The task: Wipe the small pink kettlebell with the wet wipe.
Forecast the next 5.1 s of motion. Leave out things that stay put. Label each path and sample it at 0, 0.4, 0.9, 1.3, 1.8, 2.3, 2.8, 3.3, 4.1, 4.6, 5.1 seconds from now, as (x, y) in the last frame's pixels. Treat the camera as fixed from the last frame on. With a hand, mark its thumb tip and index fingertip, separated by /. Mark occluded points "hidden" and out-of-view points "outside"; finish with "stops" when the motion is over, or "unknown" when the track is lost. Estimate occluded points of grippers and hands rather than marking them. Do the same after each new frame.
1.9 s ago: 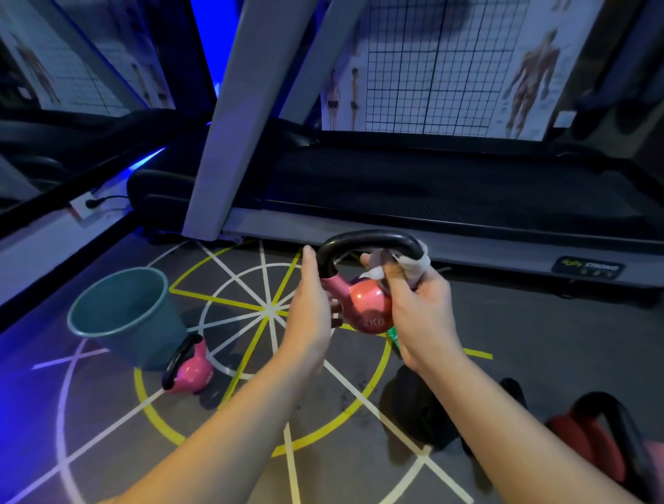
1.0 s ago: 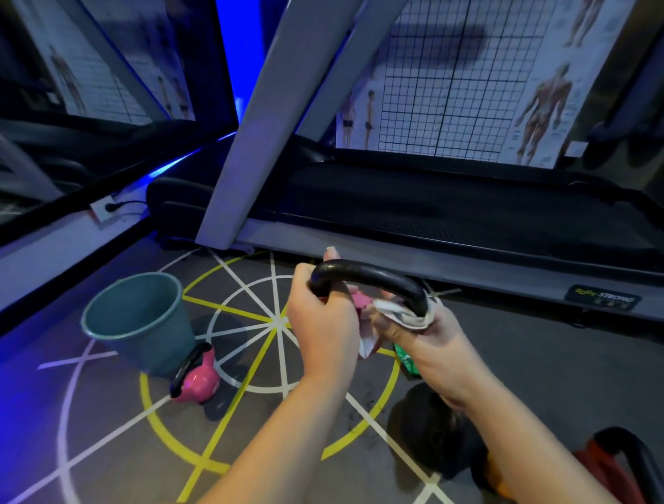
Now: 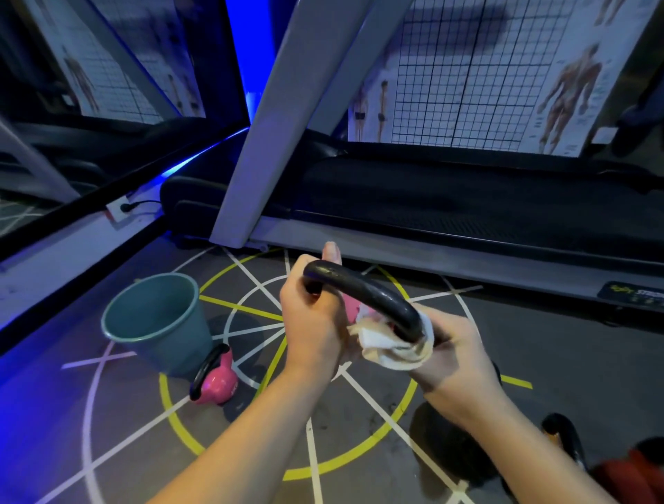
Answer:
small pink kettlebell with black handle: (355, 306) (365, 296) (361, 297) (356, 305) (356, 298) (355, 313) (362, 313) (376, 315) (374, 309) (373, 311) (380, 312)
white wet wipe: (392, 343) (406, 324) (390, 313) (386, 309) (378, 321) (387, 303) (435, 296) (413, 287) (427, 294) (422, 292) (404, 289)
left hand: (332, 251)/(332, 289) (344, 249)/(345, 277) (336, 285)/(350, 277) (330, 289)/(342, 278) (339, 274)/(358, 273) (326, 287)/(338, 277) (329, 289)/(338, 283) (348, 294)/(350, 289) (339, 293)/(347, 281) (343, 290)/(346, 284) (353, 290)/(358, 288)
right hand: (364, 364)/(367, 326) (364, 333)/(381, 313) (372, 326)/(379, 309) (389, 316)/(407, 304) (361, 332)/(352, 297) (375, 315)/(408, 269) (461, 294)/(459, 281) (418, 308)/(411, 264) (432, 319)/(438, 277) (433, 321)/(435, 276) (411, 316)/(417, 260)

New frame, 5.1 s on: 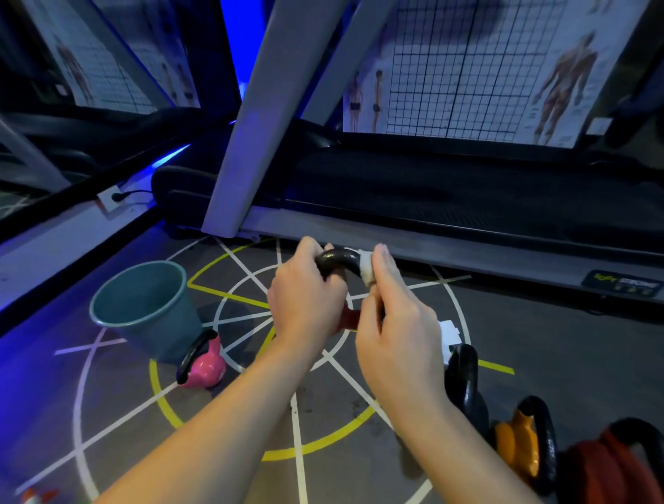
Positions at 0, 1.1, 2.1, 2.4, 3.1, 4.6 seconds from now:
small pink kettlebell with black handle: (348, 291) (354, 297) (356, 291) (365, 290) (338, 276) (334, 277)
white wet wipe: (366, 266) (371, 264) (380, 250) (392, 239) (356, 269) (371, 257)
left hand: (323, 269)/(326, 267) (331, 267)/(332, 267) (372, 277)/(350, 263) (386, 305)/(357, 285) (360, 286)/(322, 243) (362, 290)/(316, 248)
right hand: (372, 292)/(380, 238) (386, 298)/(375, 246) (372, 259)/(371, 252) (396, 261)/(386, 246) (390, 307)/(364, 270) (368, 287)/(349, 256)

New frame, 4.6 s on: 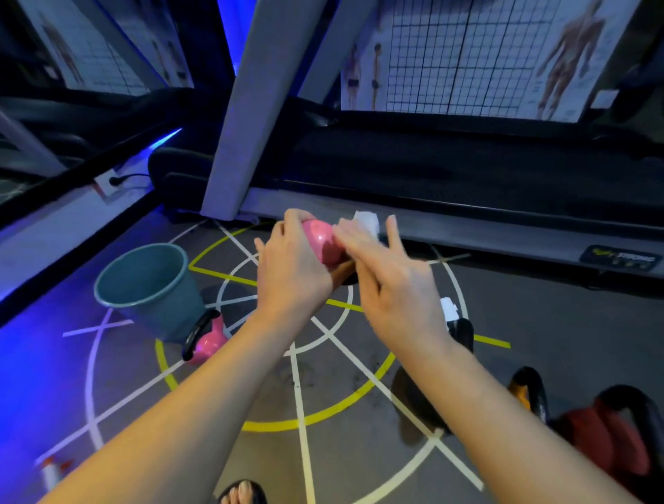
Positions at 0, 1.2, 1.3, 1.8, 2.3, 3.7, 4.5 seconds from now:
small pink kettlebell with black handle: (330, 247) (315, 242) (316, 241) (319, 243) (319, 242) (320, 242) (319, 251)
white wet wipe: (365, 225) (332, 240) (337, 241) (350, 249) (346, 248) (369, 246) (323, 249)
left hand: (358, 259)/(312, 220) (339, 258)/(301, 212) (343, 259)/(302, 209) (344, 263)/(303, 212) (349, 259)/(304, 211) (319, 238)/(327, 238) (331, 241)/(329, 250)
right hand: (362, 256)/(344, 226) (348, 244)/(337, 222) (357, 244)/(344, 222) (364, 250)/(349, 225) (353, 244)/(343, 220) (369, 248)/(351, 238) (326, 287)/(307, 264)

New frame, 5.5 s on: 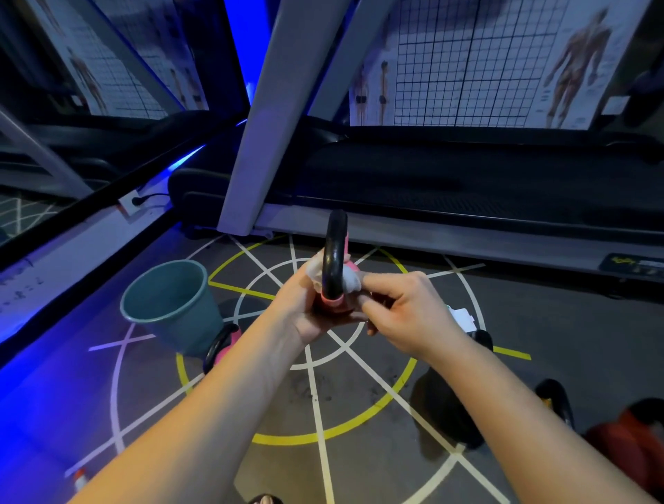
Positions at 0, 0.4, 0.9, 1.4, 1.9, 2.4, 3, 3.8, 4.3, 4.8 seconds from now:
small pink kettlebell with black handle: (333, 272) (329, 269) (333, 267) (342, 264) (335, 282) (336, 287) (340, 291) (348, 305) (323, 268) (331, 269)
white wet wipe: (342, 275) (357, 268) (352, 274) (365, 253) (348, 262) (347, 271) (359, 284) (358, 320) (333, 289) (347, 279)
left hand: (353, 265)/(354, 274) (337, 245)/(352, 266) (335, 247)/(343, 267) (359, 249)/(359, 252) (339, 269)/(341, 253) (346, 282)/(345, 256) (353, 284)/(346, 251) (354, 311)/(356, 264) (326, 256)/(314, 240) (334, 247)/(349, 270)
right hand: (358, 295)/(349, 302) (363, 280)/(348, 274) (361, 294)/(339, 289) (371, 279)/(366, 276) (376, 290)/(372, 277) (397, 284)/(376, 278) (411, 277)/(409, 287) (385, 302)/(362, 305) (370, 295)/(343, 284) (360, 286)/(337, 266)

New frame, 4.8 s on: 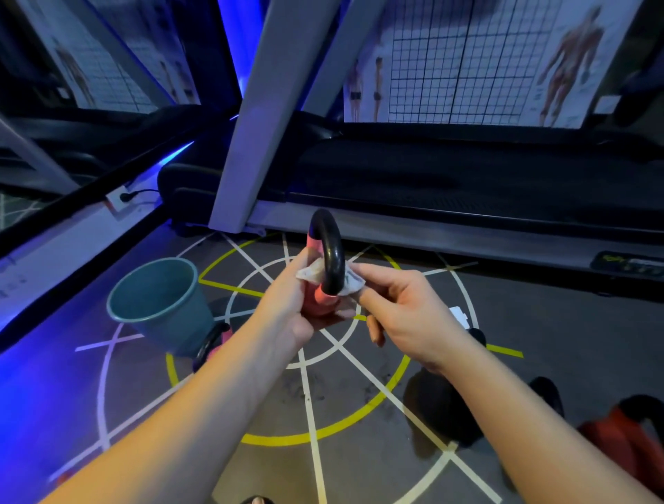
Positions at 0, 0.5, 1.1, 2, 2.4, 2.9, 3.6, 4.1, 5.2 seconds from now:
small pink kettlebell with black handle: (323, 268) (326, 278) (330, 271) (332, 272) (327, 284) (335, 307) (355, 316) (336, 317) (324, 277)
white wet wipe: (338, 279) (345, 289) (350, 282) (366, 288) (352, 288) (354, 304) (408, 297) (350, 292) (364, 273)
left hand: (326, 245)/(341, 270) (337, 265)/(349, 279) (337, 255)/(361, 273) (327, 258)/(339, 274) (342, 263)/(359, 280) (355, 283)/(359, 305) (363, 301)/(346, 285) (350, 299)/(328, 280) (327, 261)/(304, 251)
right hand: (352, 286)/(329, 265) (359, 291)/(339, 267) (324, 295)/(344, 270) (335, 286)/(360, 292) (356, 285)/(339, 286) (364, 294)/(337, 288) (410, 287)/(398, 282) (357, 306)/(343, 290) (359, 290)/(364, 283)

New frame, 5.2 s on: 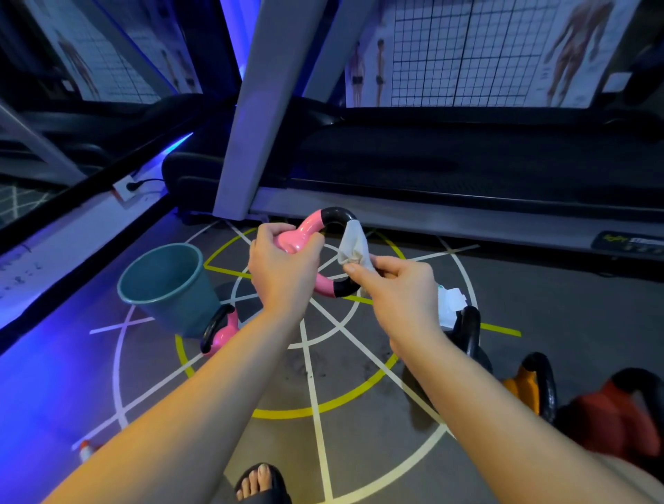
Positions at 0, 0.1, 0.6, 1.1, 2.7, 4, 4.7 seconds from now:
small pink kettlebell with black handle: (316, 249) (322, 248) (323, 250) (329, 263) (376, 350) (326, 333) (341, 339)
white wet wipe: (354, 245) (357, 248) (367, 242) (354, 249) (383, 338) (328, 331) (344, 336)
left hand: (319, 234)/(298, 226) (322, 234)/(300, 224) (327, 237)/(304, 220) (326, 244)/(321, 260) (348, 310)/(353, 310) (238, 307)/(226, 300) (330, 338)/(325, 337)
right hand: (349, 261)/(354, 255) (353, 264)/(353, 261) (365, 257)/(367, 289) (342, 268)/(345, 270) (373, 346)/(371, 352) (326, 335)/(332, 331) (360, 358)/(343, 333)

